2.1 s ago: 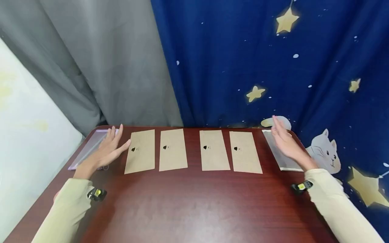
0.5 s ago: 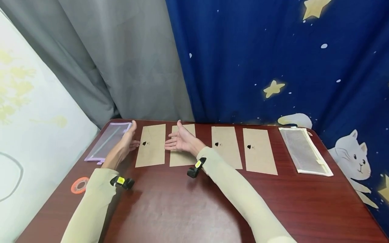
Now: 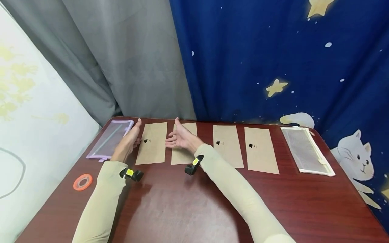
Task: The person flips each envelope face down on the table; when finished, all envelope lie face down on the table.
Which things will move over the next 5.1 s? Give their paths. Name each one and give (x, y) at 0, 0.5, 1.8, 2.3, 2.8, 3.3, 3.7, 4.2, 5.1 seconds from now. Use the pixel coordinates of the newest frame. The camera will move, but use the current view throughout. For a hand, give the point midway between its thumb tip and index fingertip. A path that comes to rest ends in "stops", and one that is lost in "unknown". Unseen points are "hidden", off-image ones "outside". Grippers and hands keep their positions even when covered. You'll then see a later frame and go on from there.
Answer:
brown paper envelope: (153, 143) (152, 142) (150, 135) (147, 133) (147, 126) (147, 119) (150, 120) (147, 123) (148, 136)
left hand: (135, 125) (138, 132) (134, 127) (132, 123) (134, 120) (139, 119) (139, 128) (141, 136) (131, 135)
right hand: (169, 127) (160, 135) (160, 137) (148, 131) (132, 133) (138, 133) (140, 132) (142, 130) (156, 132)

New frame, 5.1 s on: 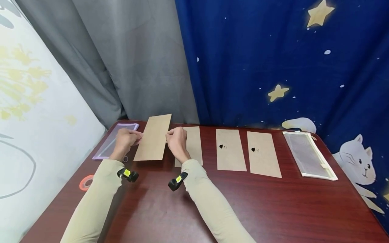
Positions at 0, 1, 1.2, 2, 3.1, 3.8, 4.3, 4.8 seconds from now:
brown paper envelope: (154, 138) (152, 147) stops
left hand: (137, 136) (137, 143) (138, 143) (146, 137) (168, 135) (170, 135) (172, 137) (174, 133)
right hand: (161, 134) (164, 144) (163, 144) (166, 140) (200, 137) (197, 139) stops

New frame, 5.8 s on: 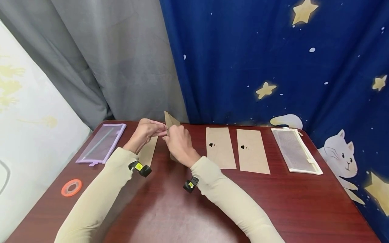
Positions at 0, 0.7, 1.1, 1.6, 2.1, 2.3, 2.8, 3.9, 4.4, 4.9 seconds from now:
brown paper envelope: (174, 134) (176, 123) (177, 122) (179, 129) (178, 140) (178, 144) (177, 149) stops
left hand: (163, 128) (165, 126) (173, 137) (169, 137) (162, 140) (162, 143) (162, 147) (195, 135) (201, 134) (202, 137)
right hand: (162, 139) (170, 133) (172, 129) (182, 122) (187, 134) (189, 142) (191, 145) (223, 137) (230, 137) (227, 139)

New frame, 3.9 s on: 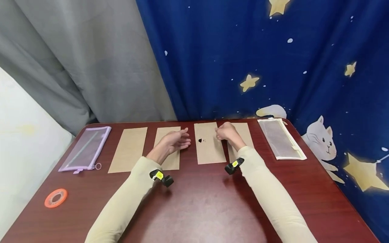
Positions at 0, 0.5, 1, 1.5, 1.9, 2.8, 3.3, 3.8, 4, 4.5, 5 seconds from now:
brown paper envelope: (209, 142) (209, 143) (208, 141) (205, 137) (206, 136) (198, 123) (196, 121) (198, 127) (200, 128) (203, 138) (203, 145)
left hand: (184, 132) (190, 131) (190, 134) (187, 131) (190, 129) (191, 120) (192, 130) (190, 135) (190, 136) (187, 137) (188, 143)
right hand: (211, 132) (219, 132) (216, 134) (213, 133) (214, 133) (194, 132) (194, 126) (200, 123) (203, 121) (212, 135) (212, 143)

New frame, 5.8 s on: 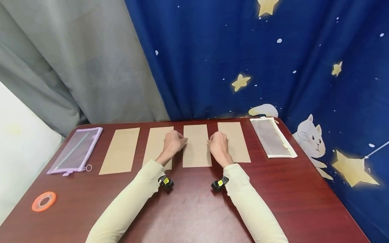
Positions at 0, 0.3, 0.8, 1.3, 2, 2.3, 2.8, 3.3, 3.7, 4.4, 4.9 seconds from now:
brown paper envelope: (233, 142) (233, 142) (233, 142) (233, 142) (233, 141) (232, 139) (232, 138) (228, 134) (225, 130) (229, 122) (234, 124)
left hand: (183, 140) (195, 137) (212, 133) (217, 133) (213, 133) (213, 134) (216, 131) (216, 128) (217, 127) (220, 129) (218, 133)
right hand: (205, 141) (216, 139) (247, 138) (246, 140) (241, 141) (242, 141) (239, 141) (224, 139) (227, 139) (235, 124) (245, 125)

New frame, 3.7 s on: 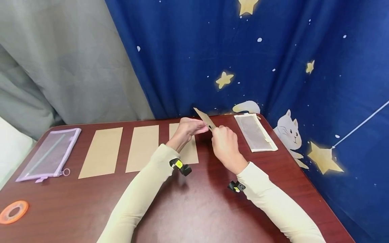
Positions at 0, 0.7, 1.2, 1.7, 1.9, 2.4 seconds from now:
brown paper envelope: (210, 126) (214, 118) (219, 121) (218, 131) (219, 136) hidden
left hand: (202, 124) (206, 126) (203, 130) (203, 135) (203, 140) unknown
right hand: (213, 135) (219, 120) (230, 121) (229, 133) (229, 138) unknown

